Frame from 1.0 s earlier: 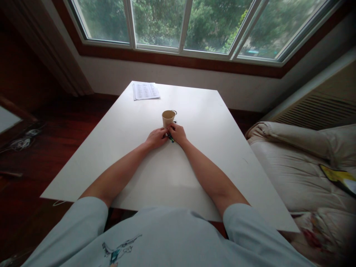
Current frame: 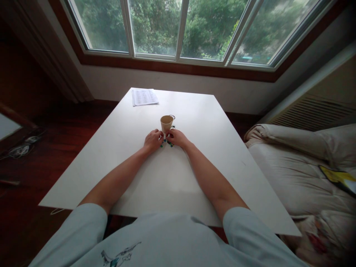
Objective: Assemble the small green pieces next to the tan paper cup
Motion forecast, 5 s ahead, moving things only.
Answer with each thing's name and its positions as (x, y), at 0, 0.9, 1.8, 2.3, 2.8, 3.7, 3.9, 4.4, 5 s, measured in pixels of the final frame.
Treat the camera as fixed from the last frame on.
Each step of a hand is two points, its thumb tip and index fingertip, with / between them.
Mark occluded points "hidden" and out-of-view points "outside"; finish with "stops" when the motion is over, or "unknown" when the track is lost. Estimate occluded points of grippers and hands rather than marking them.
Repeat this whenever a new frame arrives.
right hand: (168, 138)/(166, 137) (169, 133)/(168, 134) (171, 127)/(167, 120) (167, 129)/(164, 121) (171, 128)/(168, 122) (174, 127)/(172, 128) (170, 131)/(170, 133) (167, 136)/(167, 136) (167, 137)/(167, 136)

